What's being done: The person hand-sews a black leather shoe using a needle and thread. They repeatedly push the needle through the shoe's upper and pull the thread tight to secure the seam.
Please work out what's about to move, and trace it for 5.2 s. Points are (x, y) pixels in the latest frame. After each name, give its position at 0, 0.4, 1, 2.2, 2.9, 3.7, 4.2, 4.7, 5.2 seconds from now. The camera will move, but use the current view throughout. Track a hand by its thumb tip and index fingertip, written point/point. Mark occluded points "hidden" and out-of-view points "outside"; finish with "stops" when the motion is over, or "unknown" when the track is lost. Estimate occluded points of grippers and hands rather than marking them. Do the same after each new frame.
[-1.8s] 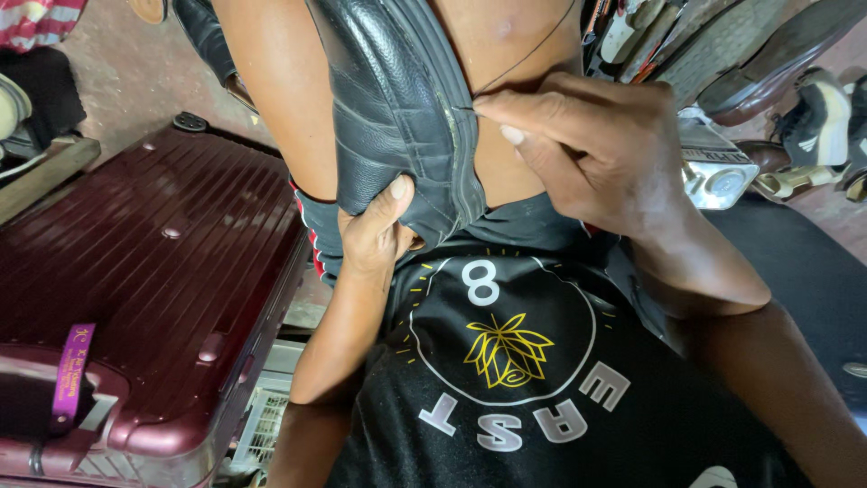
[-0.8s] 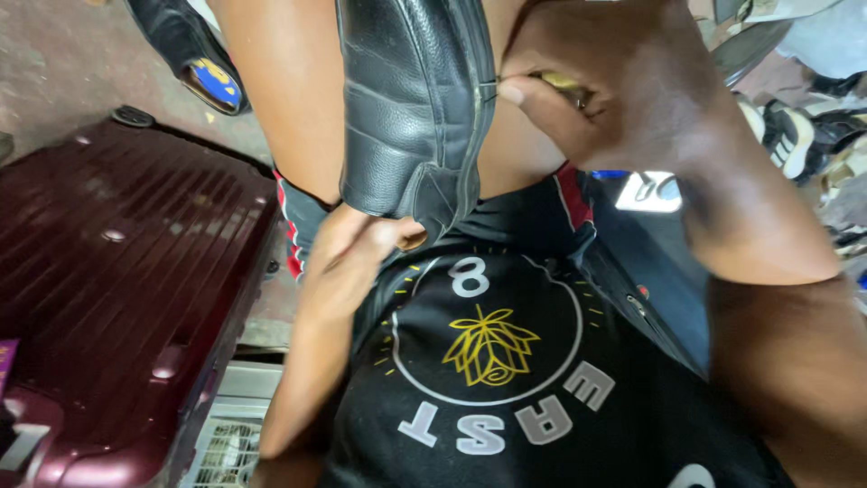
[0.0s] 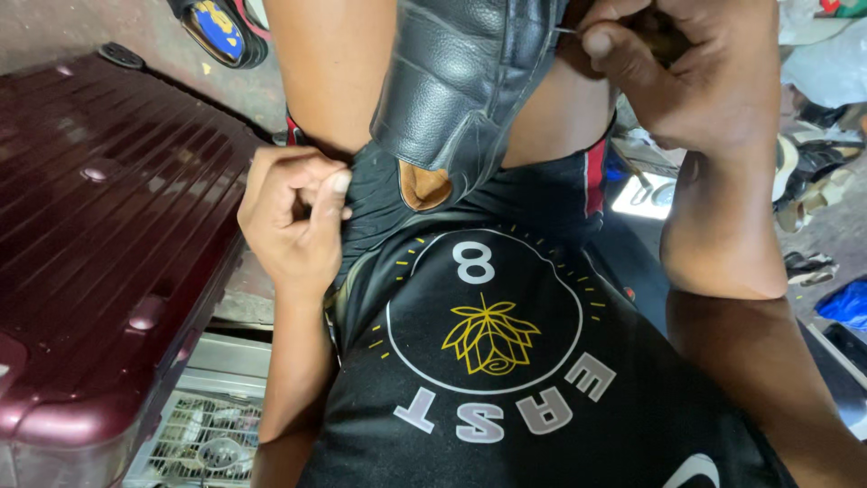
black leather shoe: (463, 84) (463, 84) (465, 73) (426, 101) (429, 78) (501, 44) (427, 22) stops
sewing awl needle: (610, 34) (611, 28) (613, 35) (522, 63) hidden hidden hidden hidden hidden
black thread: hidden hidden hidden hidden hidden hidden (518, 72) (533, 101) hidden
left hand: (343, 171)/(333, 167) (376, 151)/(360, 139) (377, 158)/(396, 171) (423, 137)/(432, 118) (398, 188)/(415, 173) (516, 40)/outside (538, 132)/outside (542, 152)/(537, 2) (394, 181)/(347, 103)
right hand: (603, 41)/(602, 48) (599, 36)/(601, 39) (595, 26)/(597, 43) (581, 80)/(570, 76) unknown

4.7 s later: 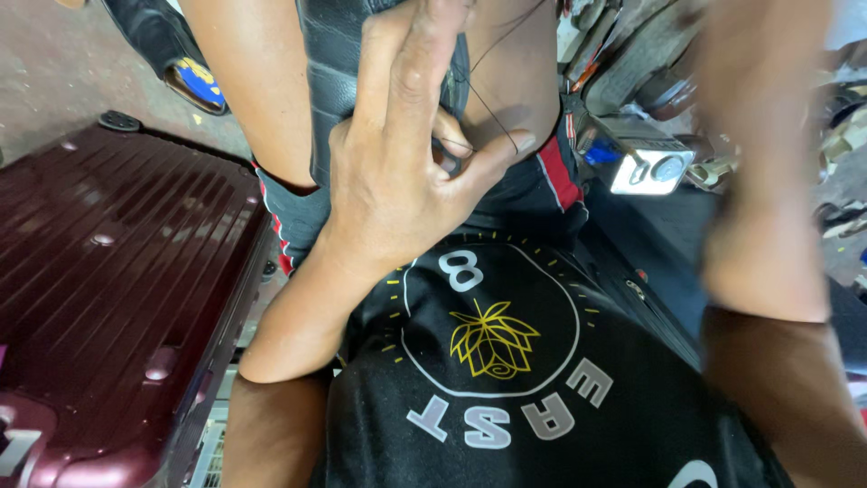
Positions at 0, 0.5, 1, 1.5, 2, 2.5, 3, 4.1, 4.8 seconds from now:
black leather shoe: (341, 68) (341, 68) (379, 131) (386, 112) (383, 121) (385, 118) (385, 100) (377, 82) (368, 87)
sewing awl needle: hidden hidden (540, 40) (545, 34) (533, 30) (516, 32) (501, 59) hidden (452, 56)
black thread: (488, 102) hidden hidden hidden hidden hidden hidden (507, 48) hidden
left hand: (497, 153)/(439, 19) (364, 203)/(304, 139) (261, 200)/(283, 198) (243, 238)/(234, 255) (378, 239)/(375, 217) (393, 158)/(399, 162) (391, 173)/(383, 166) (357, 201)/(362, 113) (343, 217)/(356, 129)
right hand: (695, 8)/outside outside (464, 75)/(501, 4) (457, 67)/(514, 27) (461, 67)/(530, 62) (441, 79)/(474, 37) (461, 119)/(497, 55) (602, 10)/outside (502, 71)/(473, 46)

